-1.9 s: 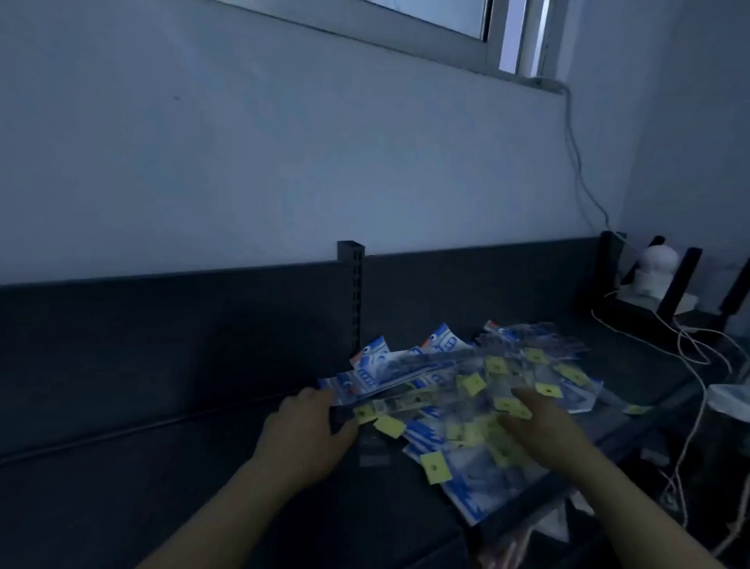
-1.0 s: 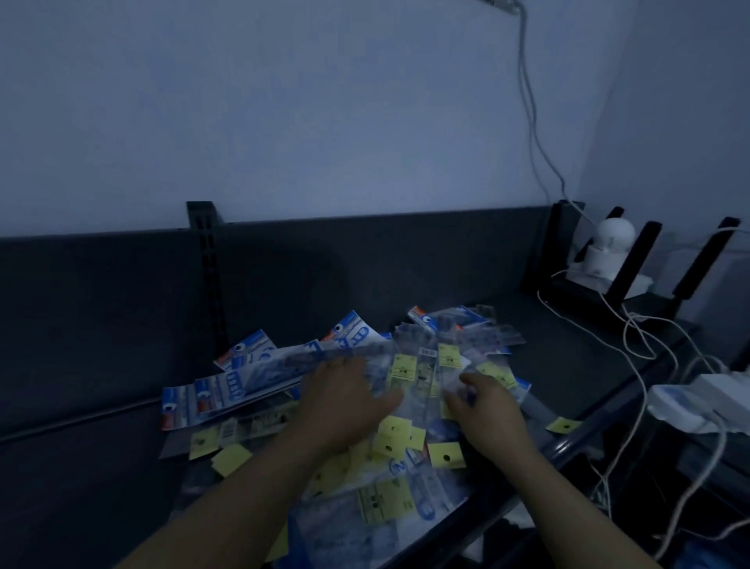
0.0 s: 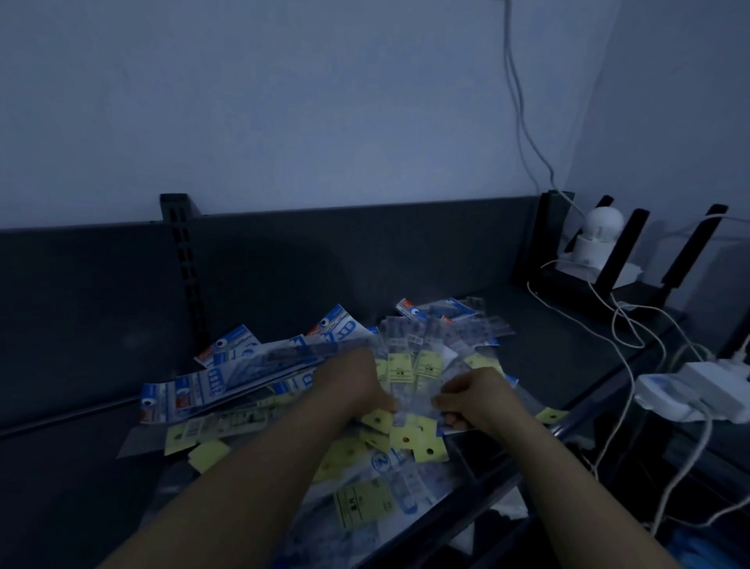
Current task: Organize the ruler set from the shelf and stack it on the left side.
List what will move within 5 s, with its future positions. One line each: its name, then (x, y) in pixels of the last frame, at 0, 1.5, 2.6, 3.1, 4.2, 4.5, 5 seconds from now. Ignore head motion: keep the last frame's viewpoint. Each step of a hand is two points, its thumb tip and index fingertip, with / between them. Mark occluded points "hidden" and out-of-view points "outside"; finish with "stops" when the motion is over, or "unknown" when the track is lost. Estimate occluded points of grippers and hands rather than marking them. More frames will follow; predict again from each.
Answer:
bunch of clear rulers with yellow tags: (424, 387) (400, 382) (399, 375) (460, 357) (547, 375) (548, 371) (397, 369)
bunch of clear rulers in plastic sleeves: (381, 370) (338, 376) (340, 369) (355, 363) (393, 355) (412, 340) (336, 356)
left hand: (400, 404)/(375, 390) (321, 374)/(308, 352) (315, 366)/(312, 385) (334, 361)/(333, 379) (377, 370)/(374, 381) (401, 360)/(402, 372) (340, 382)/(343, 377)
right hand: (434, 403)/(445, 415) (385, 394)/(417, 393) (389, 384)/(398, 386) (455, 365)/(454, 361) (534, 390)/(527, 387) (526, 381)/(525, 371) (380, 373)/(377, 371)

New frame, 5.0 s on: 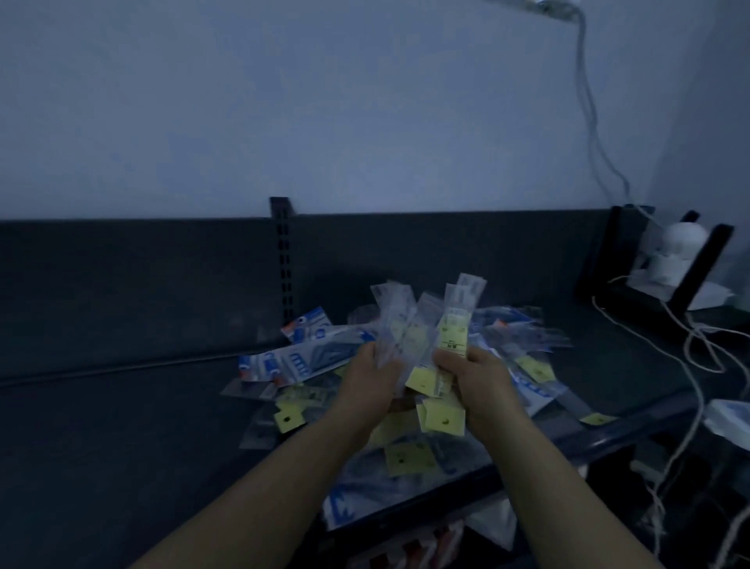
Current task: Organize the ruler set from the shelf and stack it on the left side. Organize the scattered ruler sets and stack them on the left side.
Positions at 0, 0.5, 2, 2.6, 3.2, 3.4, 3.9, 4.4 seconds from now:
bunch of clear rulers with yellow tags: (450, 350) (204, 385) hidden hidden hidden hidden hidden hidden
bunch of clear rulers in plastic sleeves: (398, 334) (166, 371) hidden hidden hidden hidden hidden hidden
left hand: (400, 355)/(403, 353) (159, 404)/(182, 408) unknown
right hand: (435, 354)/(432, 352) (218, 380)/(218, 381) outside outside outside outside outside outside

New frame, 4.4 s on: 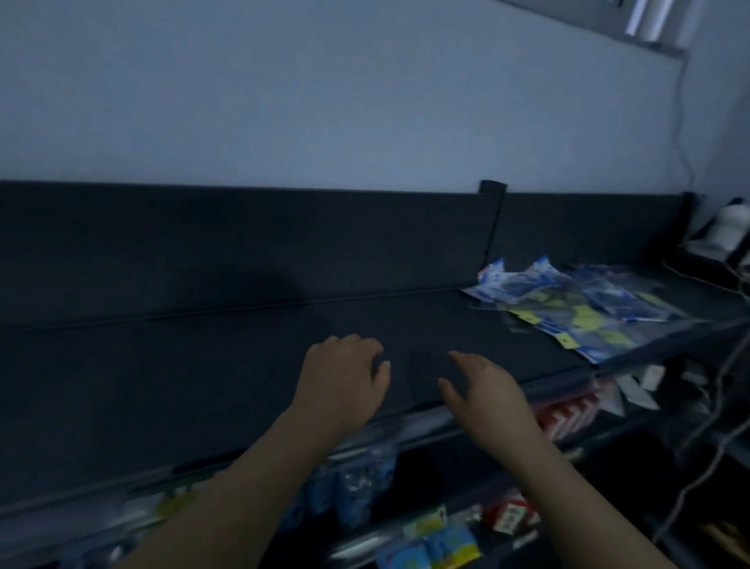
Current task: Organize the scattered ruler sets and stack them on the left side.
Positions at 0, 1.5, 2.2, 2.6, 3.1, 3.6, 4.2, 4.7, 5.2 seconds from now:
bunch of yellow-tagged rulers with barcode: hidden (565, 300) (558, 298) (551, 303) (560, 312) (572, 304) (572, 317) (579, 333) (569, 331)
left hand: (390, 355)/(385, 345) (544, 299)/(527, 301) (541, 308)/(529, 309) (534, 299)/(526, 299) (570, 307)/(558, 306) (576, 293)/(570, 294) (569, 312)/(567, 313) (585, 322)/(588, 318) (575, 320)/(571, 310)
right hand: (437, 375)/(448, 344) (607, 328)/(608, 326) (635, 307)/(636, 307) (595, 300)/(585, 296) (582, 309)/(578, 302) (585, 293)/(585, 296) (584, 318)/(592, 323) (595, 318)/(592, 325) (587, 325)/(582, 321)

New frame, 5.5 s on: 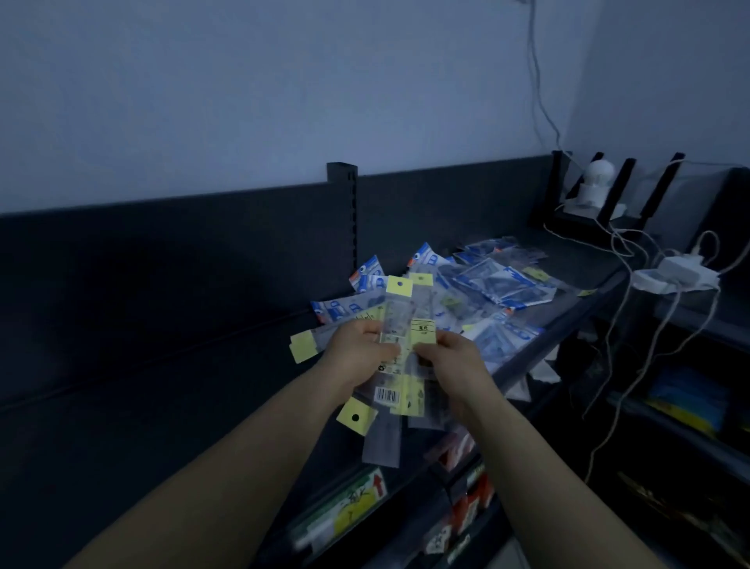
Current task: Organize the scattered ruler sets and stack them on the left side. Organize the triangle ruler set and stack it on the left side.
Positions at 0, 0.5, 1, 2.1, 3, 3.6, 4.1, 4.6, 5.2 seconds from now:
bunch of yellow-tagged rulers with barcode: (398, 358) (249, 390) outside hidden hidden hidden hidden hidden hidden
left hand: (401, 347)/(388, 332) (250, 379)/(244, 371) outside unknown
right hand: (418, 347)/(411, 350) (271, 370)/(259, 373) outside unknown

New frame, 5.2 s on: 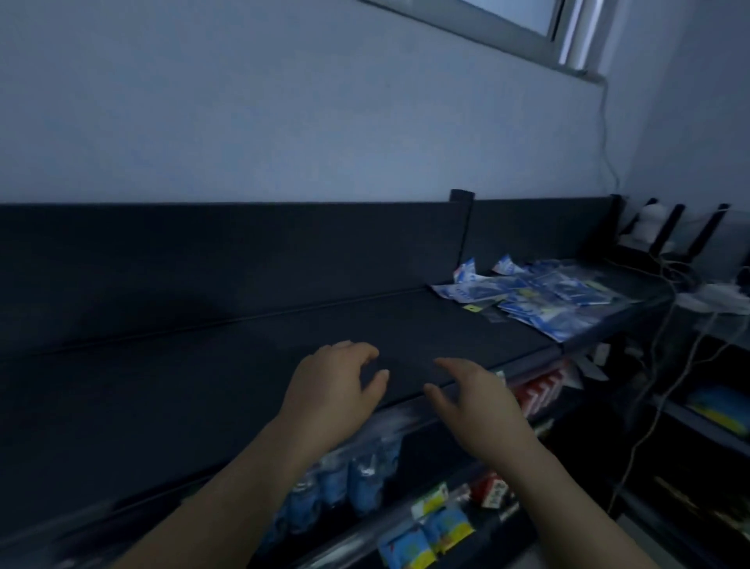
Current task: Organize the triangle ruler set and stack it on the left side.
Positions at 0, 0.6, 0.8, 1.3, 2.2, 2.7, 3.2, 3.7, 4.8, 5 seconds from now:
stack of blue triangle ruler packs: (471, 290) (471, 290) (471, 290) (481, 290) (457, 307) (451, 320) (426, 325) (357, 336) (332, 335) (332, 335)
blue triangle ruler pack: (568, 323) (568, 323) (568, 323) (563, 314) (537, 329) (514, 321) (488, 315) (438, 326) (402, 328) (402, 328)
left hand: (388, 366)/(383, 347) (476, 306)/(466, 297) (474, 294)/(468, 291) (481, 290)/(469, 282) (471, 301)/(466, 300) (463, 312)/(460, 312) (434, 312)/(435, 310) (368, 319)/(365, 315) (447, 310)/(428, 305) (471, 311)/(450, 297)
right hand: (422, 378)/(432, 349) (513, 328)/(519, 314) (523, 317)/(528, 307) (546, 318)/(549, 330) (538, 320)/(541, 310) (523, 329)/(516, 307) (488, 316)/(493, 306) (419, 325)/(414, 313) (494, 313)/(487, 304) (511, 316)/(491, 309)

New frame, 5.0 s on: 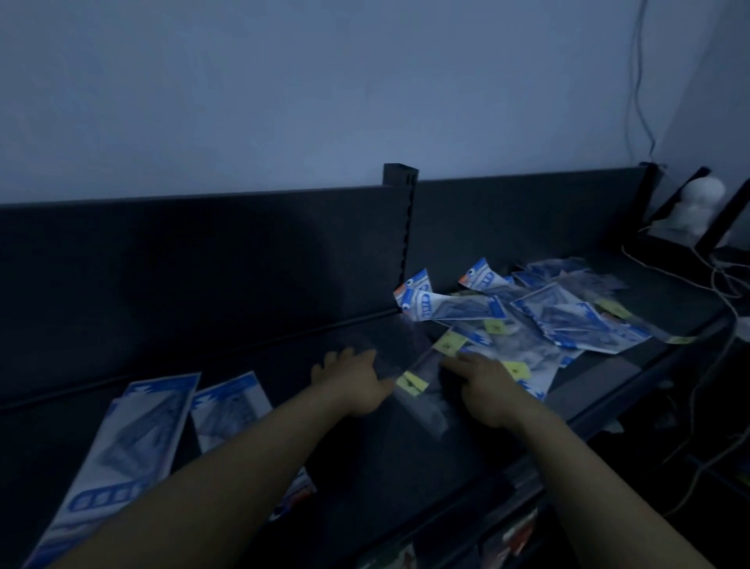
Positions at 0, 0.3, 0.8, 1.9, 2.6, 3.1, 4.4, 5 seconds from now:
few long clear rulers with yellow labels: (422, 373) (431, 358) (419, 342) (455, 359) (493, 361) (464, 370) (406, 384) (427, 374)
single clear ruler in sleeve: (595, 387) (595, 387) (595, 387) (595, 387) (554, 416) (540, 424) (483, 302) (501, 295)
left hand: (398, 376)/(373, 344) (441, 369)/(405, 329) (417, 359)/(379, 334) (460, 352)/(453, 354) (513, 369)/(479, 357) (484, 366)/(459, 352) (416, 376)/(412, 378) (409, 360)/(423, 370)
right hand: (463, 386)/(440, 362) (499, 343)/(479, 336) (545, 308)/(543, 320) (563, 350)/(552, 320) (569, 398)/(581, 349) (566, 413)/(560, 371) (481, 331)/(478, 335) (505, 324)/(497, 333)

